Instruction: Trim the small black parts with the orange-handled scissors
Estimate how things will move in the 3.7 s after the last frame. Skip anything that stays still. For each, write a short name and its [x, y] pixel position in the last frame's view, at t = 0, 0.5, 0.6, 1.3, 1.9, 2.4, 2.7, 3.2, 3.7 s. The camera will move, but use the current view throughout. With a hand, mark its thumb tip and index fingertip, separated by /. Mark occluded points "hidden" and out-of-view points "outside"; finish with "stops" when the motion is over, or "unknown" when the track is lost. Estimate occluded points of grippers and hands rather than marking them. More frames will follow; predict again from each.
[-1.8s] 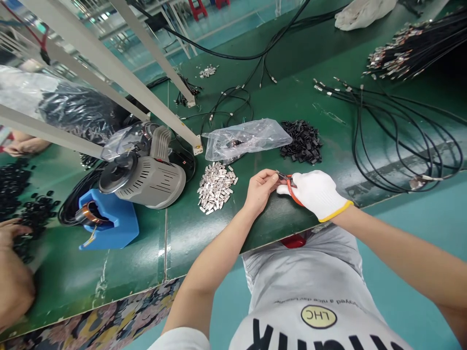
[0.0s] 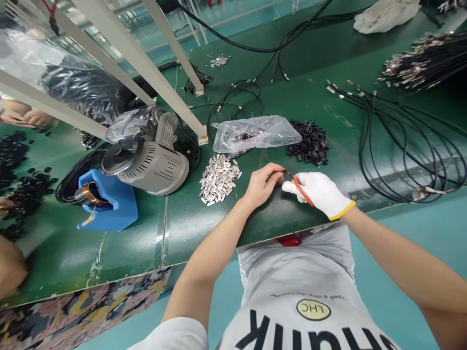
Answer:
orange-handled scissors: [295, 181] [293, 181] [293, 181] [285, 178] [280, 174] [297, 174] stops
small black-cased metal connector: [282, 175] [281, 175] [281, 176] [277, 175] [273, 170] [276, 168] [282, 172] stops
left hand: [283, 173]/[284, 173] [286, 173]/[279, 179] [285, 174]/[279, 180] [279, 171]/[274, 177] [275, 167]/[271, 172] [276, 167]/[272, 171] [283, 175]/[280, 177] [283, 174]/[280, 175] [283, 171]/[279, 174]
right hand: [284, 185]/[300, 194] [281, 183]/[299, 190] [282, 184]/[302, 187] [276, 178]/[295, 183] [276, 175]/[290, 181] [285, 177]/[304, 182] [290, 182]/[308, 178] stops

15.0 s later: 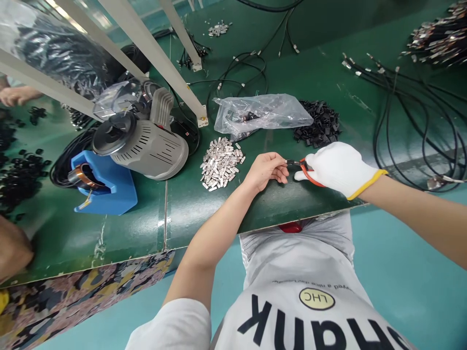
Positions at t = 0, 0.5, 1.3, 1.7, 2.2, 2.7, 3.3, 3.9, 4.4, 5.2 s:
left hand: [288, 162]/[284, 166] [288, 162]/[284, 166] [291, 152]/[287, 167] [293, 152]/[287, 166] [288, 150]/[283, 165] [294, 153]/[289, 167] [303, 167]/[295, 164] [299, 160]/[290, 165] [299, 165]/[290, 168] [296, 161]/[287, 167]

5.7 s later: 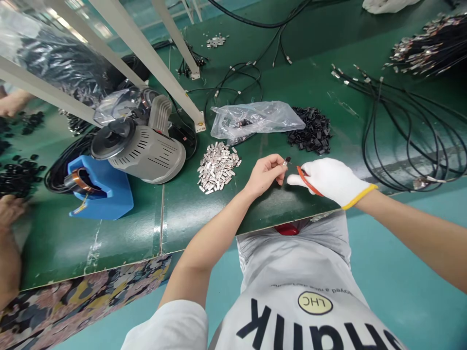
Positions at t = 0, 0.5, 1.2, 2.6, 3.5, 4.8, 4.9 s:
orange-handled scissors: [301, 175] [299, 176] [321, 161] [310, 156] [301, 166] [299, 168] [299, 169]
left hand: [291, 167]/[283, 171] [290, 164]/[283, 170] [287, 159]/[285, 164] [291, 167]/[292, 162] [282, 162]/[279, 160] [283, 159]/[284, 159] [284, 159]/[285, 160]
right hand: [291, 179]/[310, 185] [301, 166]/[306, 191] [306, 158]/[321, 173] [293, 170]/[295, 166] [295, 170]/[295, 168] [301, 172]/[312, 169] [300, 173]/[311, 169]

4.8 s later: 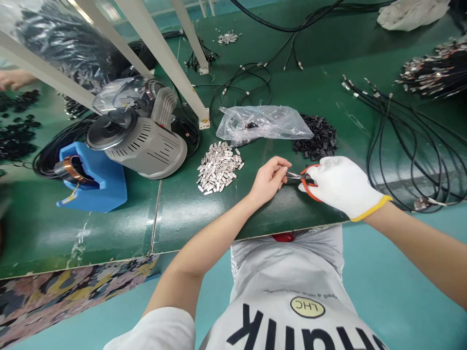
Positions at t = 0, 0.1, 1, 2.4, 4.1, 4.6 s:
orange-handled scissors: [304, 178] [304, 179] [301, 184] [325, 174] [326, 172] [327, 170]
left hand: [290, 168]/[290, 168] [290, 169]/[291, 169] [292, 169]/[289, 169] [283, 160]/[280, 160] [230, 152]/[237, 153] [240, 158]/[243, 159]
right hand: [306, 183]/[317, 180] [305, 183]/[316, 181] [302, 186]/[317, 188] [320, 185]/[341, 177] [317, 182]/[333, 180] [318, 180]/[333, 179]

